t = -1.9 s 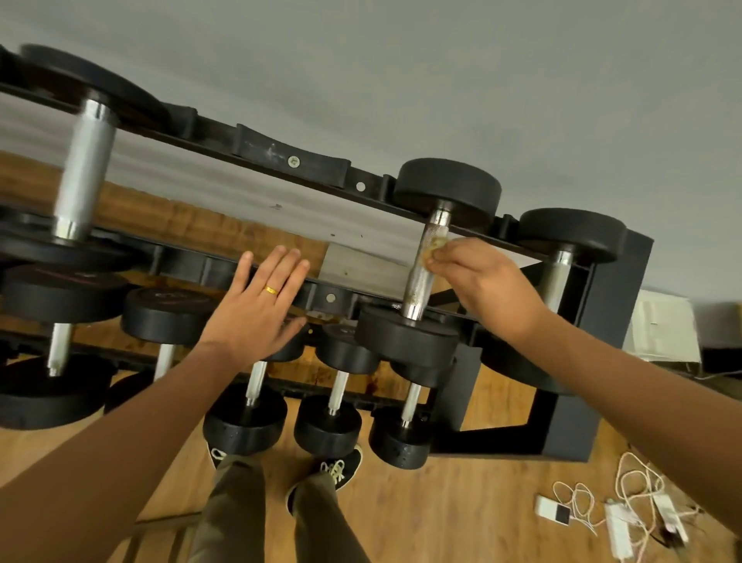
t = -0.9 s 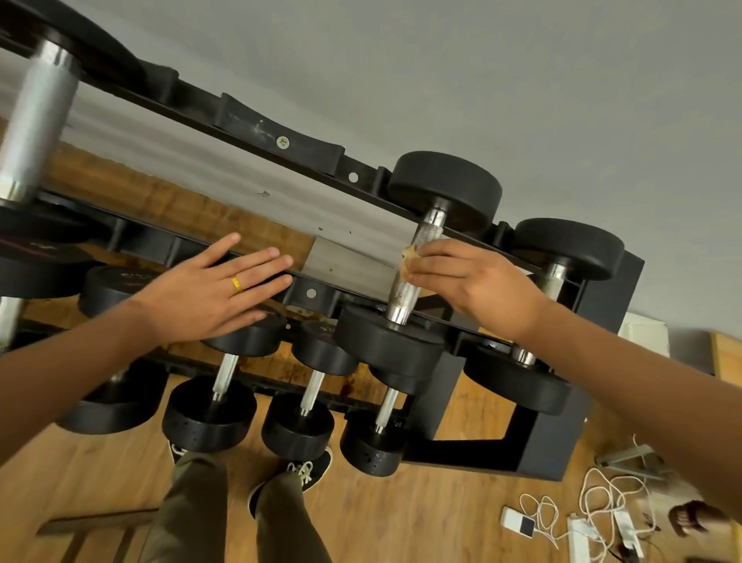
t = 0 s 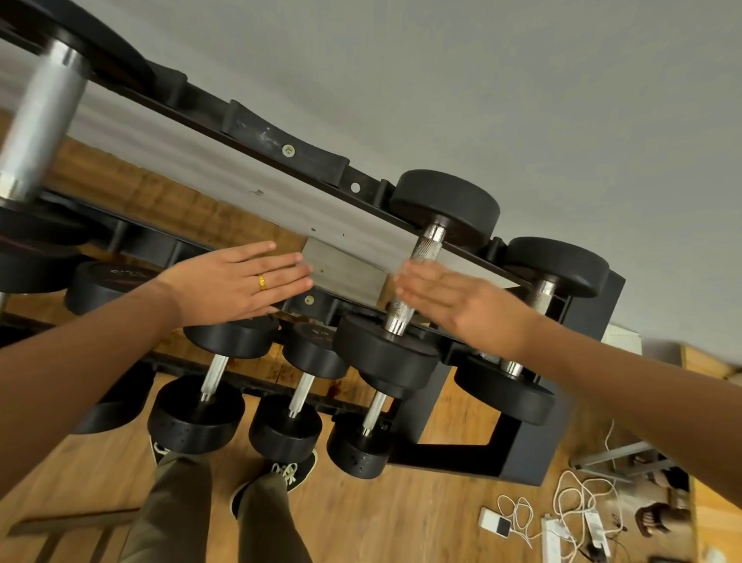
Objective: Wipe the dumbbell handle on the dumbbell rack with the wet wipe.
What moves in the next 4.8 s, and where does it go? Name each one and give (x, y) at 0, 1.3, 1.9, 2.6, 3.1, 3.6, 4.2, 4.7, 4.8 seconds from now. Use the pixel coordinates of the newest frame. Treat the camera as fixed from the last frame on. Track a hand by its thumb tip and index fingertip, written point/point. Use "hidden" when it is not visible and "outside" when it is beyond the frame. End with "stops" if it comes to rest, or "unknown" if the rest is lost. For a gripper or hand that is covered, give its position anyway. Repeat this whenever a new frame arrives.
small brown-stained wet wipe: (397, 280) (376, 291) hidden hidden (449, 272) (597, 320) (551, 303) (547, 305) (546, 309)
left hand: (274, 306)/(309, 275) (271, 302)/(308, 270) (273, 305)/(308, 274) (270, 309)/(308, 277) (337, 279)/(361, 252) (486, 256)/(479, 239) (483, 255)/(489, 234) stops
right hand: (431, 299)/(400, 282) (430, 319)/(385, 293) (423, 331)/(379, 314) (453, 298)/(405, 265) (467, 296)/(453, 271) (605, 321)/(603, 308) (551, 304)/(559, 294) (549, 297)/(552, 290) (546, 301)/(551, 295)

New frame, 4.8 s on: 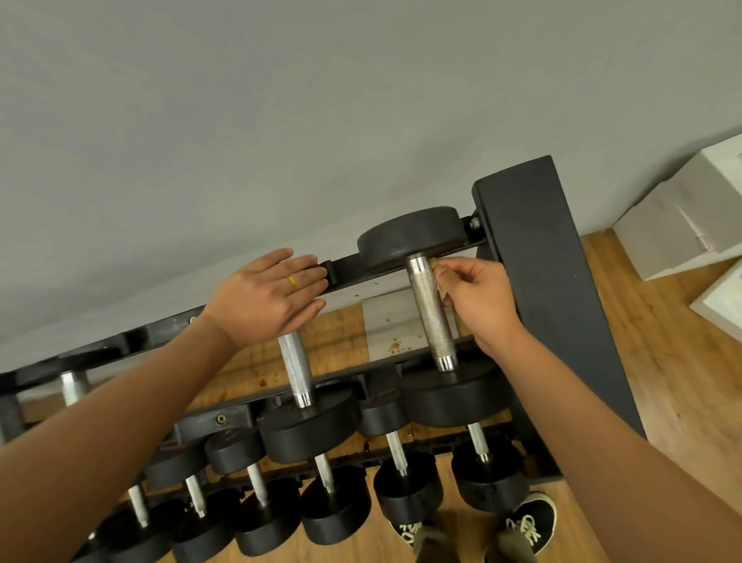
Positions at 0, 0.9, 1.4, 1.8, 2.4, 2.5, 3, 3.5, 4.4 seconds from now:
small brown-stained wet wipe: (441, 279) (449, 316) (461, 349) (430, 267) (434, 284) (439, 304) (450, 332) (424, 266) (441, 346)
right hand: (439, 269)/(428, 265) (447, 311)/(438, 303) (461, 348)/(451, 341) (435, 266)/(429, 258) (432, 278)/(428, 274) (440, 302)/(435, 299) (446, 327)/(444, 325) (426, 267)/(425, 256) (445, 355)/(442, 344)

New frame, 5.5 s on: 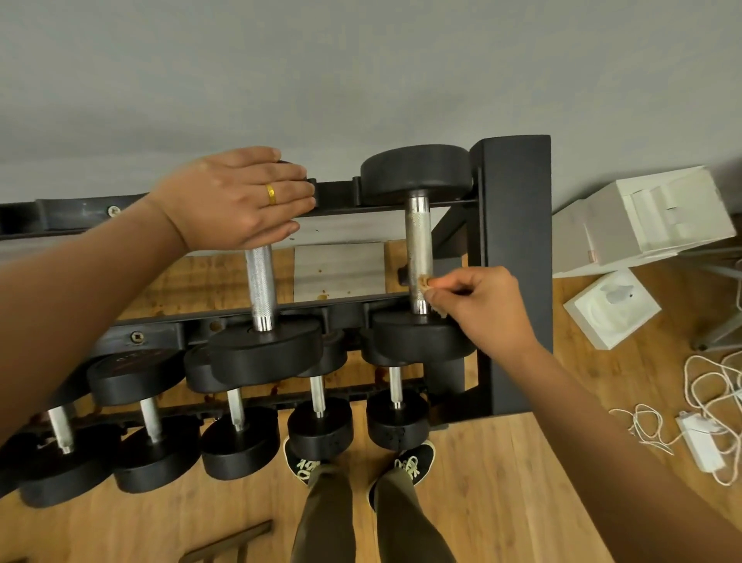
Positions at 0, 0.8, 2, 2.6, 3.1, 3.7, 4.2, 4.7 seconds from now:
small brown-stained wet wipe: (425, 286) (416, 206) (403, 224) (405, 267) hidden hidden hidden hidden
right hand: (429, 292)/(427, 286) (426, 211)/(424, 201) (443, 238)/(411, 228) (443, 273)/(408, 275) (447, 288)/(410, 290) (446, 245)/(404, 239) (449, 296)/(409, 303) (443, 256)/(392, 237)

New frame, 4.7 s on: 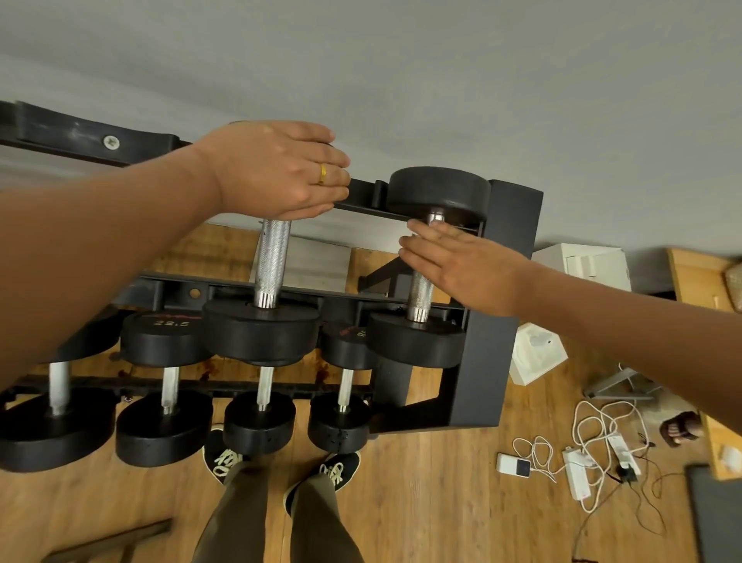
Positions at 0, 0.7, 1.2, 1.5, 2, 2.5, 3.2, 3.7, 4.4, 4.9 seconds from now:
small brown-stained wet wipe: hidden hidden hidden hidden (403, 351) (355, 415) (361, 369) stops
left hand: (332, 194)/(345, 178) (332, 194)/(343, 177) (331, 197)/(345, 175) (327, 215)/(340, 190) (308, 338)/(324, 306) (272, 423)/(289, 397) (278, 373)/(298, 354) (286, 373)/(302, 352) (284, 377)/(301, 352) (288, 369)/(300, 350)
right hand: (445, 272)/(405, 244) (457, 295)/(402, 287) (456, 301)/(409, 290) (417, 292)/(390, 268) (413, 363)/(404, 336) (359, 423)/(358, 405) (365, 372)/(364, 368) (360, 367)/(359, 368) stops

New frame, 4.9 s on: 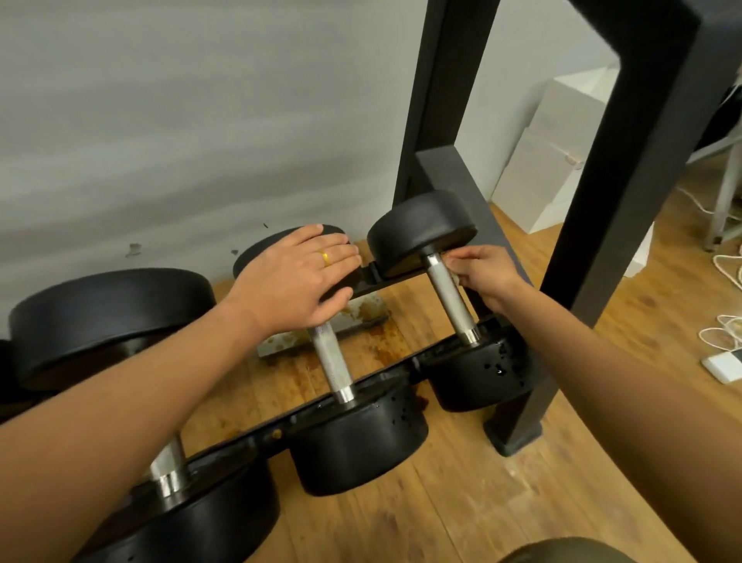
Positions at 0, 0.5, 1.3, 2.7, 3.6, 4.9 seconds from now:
small brown-stained wet wipe: (453, 269) (460, 286) (484, 322) (467, 290) (467, 291) (460, 304)
right hand: (447, 265)/(444, 263) (463, 285)/(453, 281) (482, 312)/(472, 312) (463, 288)/(458, 285) (466, 288)/(463, 284) (457, 303)/(461, 303)

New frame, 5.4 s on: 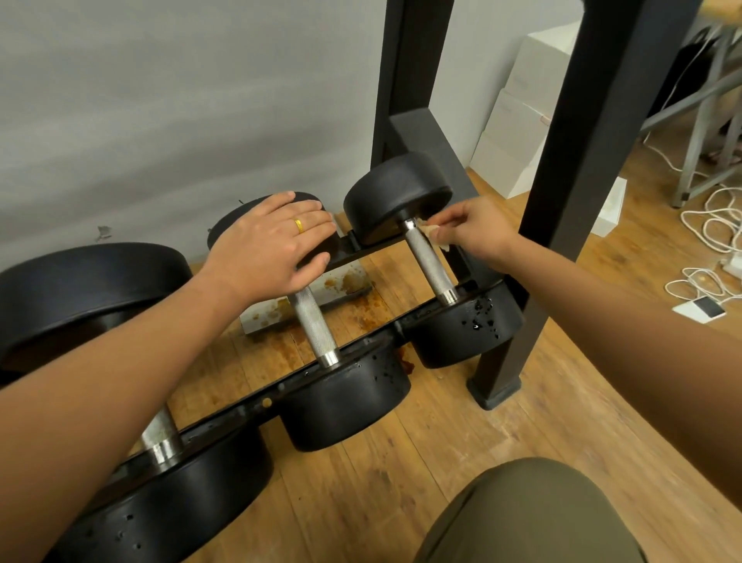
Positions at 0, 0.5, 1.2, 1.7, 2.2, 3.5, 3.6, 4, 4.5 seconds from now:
small brown-stained wet wipe: (435, 234) (423, 234) (432, 235) (409, 243) (421, 275) hidden hidden hidden hidden
left hand: (325, 250)/(326, 219) (325, 249)/(325, 220) (325, 249)/(326, 220) (325, 248)/(326, 218) (325, 247)/(325, 219) (325, 248)/(325, 221) (327, 248)/(326, 221) (324, 248)/(326, 222) (209, 297)/(217, 246)
right hand: (432, 234)/(429, 227) (430, 242)/(425, 237) (449, 244)/(434, 238) (454, 252)/(415, 251) (466, 267)/(428, 277) (486, 266)/(435, 292) (480, 257)/(427, 284) (445, 255)/(400, 258) (452, 272)/(415, 284)

